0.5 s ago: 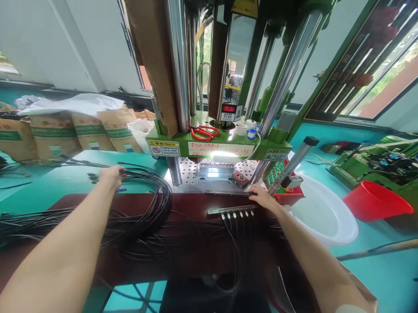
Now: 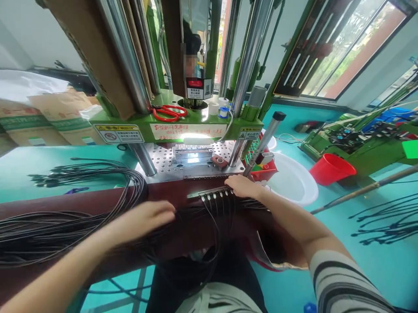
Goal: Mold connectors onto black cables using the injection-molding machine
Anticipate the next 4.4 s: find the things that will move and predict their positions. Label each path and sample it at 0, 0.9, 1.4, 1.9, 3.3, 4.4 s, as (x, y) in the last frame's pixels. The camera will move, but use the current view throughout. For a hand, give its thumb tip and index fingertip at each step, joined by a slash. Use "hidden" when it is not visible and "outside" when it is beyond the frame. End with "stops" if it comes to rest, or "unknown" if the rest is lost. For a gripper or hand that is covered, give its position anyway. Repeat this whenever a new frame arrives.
metal connector fixture bar: (209, 192) (196, 152) hidden hidden hidden hidden
bunch of black cables: (221, 222) (212, 188) (203, 173) (203, 179) stops
left hand: (170, 215)/(172, 210) (216, 184)/(216, 184) (205, 158)/(206, 160) (196, 157)/(194, 158) (186, 154)/(188, 154) (196, 152)/(196, 152)
right hand: (236, 188)/(229, 187) (211, 147)/(212, 148) unknown

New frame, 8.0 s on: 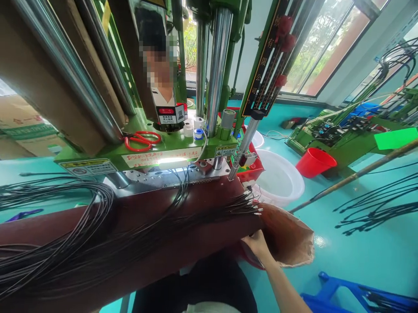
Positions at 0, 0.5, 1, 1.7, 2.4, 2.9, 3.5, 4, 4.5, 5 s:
metal connector fixture bar: (199, 180) (199, 180) (199, 180) (199, 180) (199, 180) (199, 180) (199, 180) (199, 180) (195, 189) (220, 199)
bunch of black cables: hidden hidden hidden (204, 203) (215, 216) (210, 227) (219, 254) (218, 259) (193, 238) (211, 248)
right hand: (239, 232)/(242, 222) (239, 232)/(243, 221) (247, 234)/(241, 223) (251, 245)/(242, 241) (249, 203)/(241, 201) (245, 208)/(236, 201) (220, 225)/(203, 212) (201, 228)/(183, 218) (213, 195)/(210, 192) (233, 210)/(222, 206)

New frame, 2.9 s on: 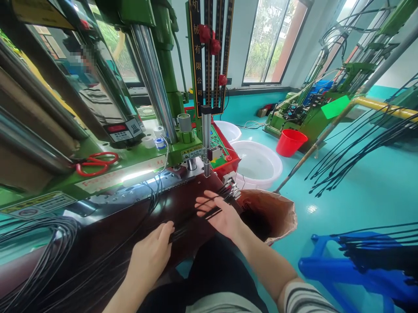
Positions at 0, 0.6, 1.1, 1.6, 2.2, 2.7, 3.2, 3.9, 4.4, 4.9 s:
metal connector fixture bar: (169, 186) (169, 186) (169, 186) (170, 194) (193, 196) (192, 197) (192, 197) (190, 198) (187, 200) (182, 205)
bunch of black cables: (186, 224) (196, 246) (195, 251) (169, 240) (190, 244) (186, 244) (190, 249) (189, 251) (184, 250) (185, 250)
left hand: (163, 236)/(173, 225) (201, 237)/(208, 243) (194, 222)/(201, 227) (174, 217)/(177, 222) (204, 214)/(202, 222) (193, 213)/(194, 215) (199, 213)/(195, 221) (192, 213)/(190, 218) (170, 211)/(175, 215) (182, 215)/(179, 219)
right hand: (215, 197)/(207, 193) (186, 219)/(171, 213) (171, 227)/(153, 224) (190, 194)/(187, 192) (207, 202)/(199, 202) (204, 207)/(198, 203) (204, 209)/(198, 202) (204, 209)/(198, 203) (203, 212)/(197, 205) (200, 215)/(193, 209)

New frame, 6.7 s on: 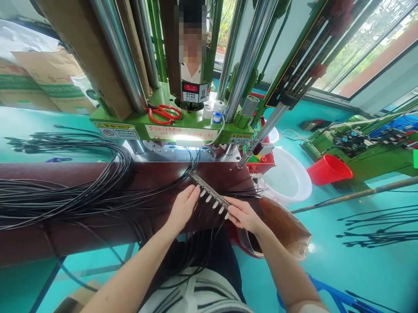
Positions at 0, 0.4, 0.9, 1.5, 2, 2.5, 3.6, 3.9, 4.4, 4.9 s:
metal connector fixture bar: (210, 190) (208, 195) (220, 197) (223, 195) (223, 196) (223, 195) (222, 182) (209, 178) (195, 177) (196, 175)
bunch of black cables: (204, 228) (203, 231) (214, 227) (219, 220) (219, 219) (219, 219) (216, 211) (208, 205) (198, 202) (198, 196)
left hand: (200, 189)/(195, 199) (199, 189)/(194, 199) (222, 195)/(216, 197) (232, 186)/(230, 185) (230, 192)/(231, 195) (228, 189)/(224, 195) (198, 197)/(204, 187) (176, 190)/(181, 187) (196, 150)/(198, 148) unknown
right hand: (228, 207)/(219, 197) (225, 213)/(216, 199) (236, 220)/(227, 203) (240, 219)/(230, 203) (239, 219)/(229, 203) (239, 219)/(228, 202) (238, 200)/(229, 192) (230, 181)/(220, 179) (210, 174)/(202, 173) (211, 167)/(206, 169)

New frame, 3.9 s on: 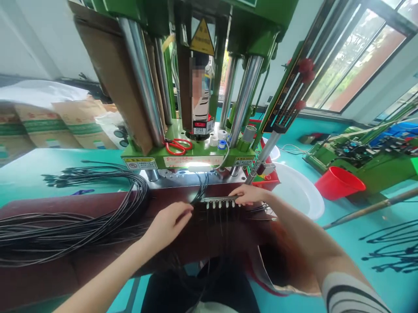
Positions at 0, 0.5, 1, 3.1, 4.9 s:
metal connector fixture bar: (219, 200) (205, 200) stops
bunch of black cables: (201, 190) (202, 187) hidden (202, 184) (207, 182)
bunch of black cables: (221, 228) (210, 225) (209, 220) stops
left hand: (190, 214)/(194, 211) (204, 174)/(206, 172) unknown
right hand: (238, 202)/(229, 201) (218, 196)/(211, 195) (219, 189)/(214, 191) (207, 168)/(205, 168) (218, 144)/(216, 145)

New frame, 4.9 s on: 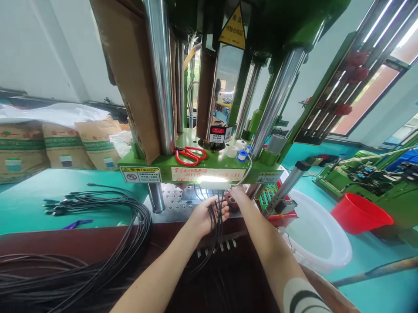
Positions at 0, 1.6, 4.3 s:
metal connector fixture bar: (217, 240) (211, 243) (206, 189)
bunch of black cables: (216, 217) (121, 203) hidden
bunch of black cables: (221, 271) (220, 291) (207, 225)
left hand: (218, 199)/(223, 200) (102, 201)/(92, 204) unknown
right hand: (229, 173)/(226, 173) (243, 233)/(231, 230) (219, 193)/(215, 196)

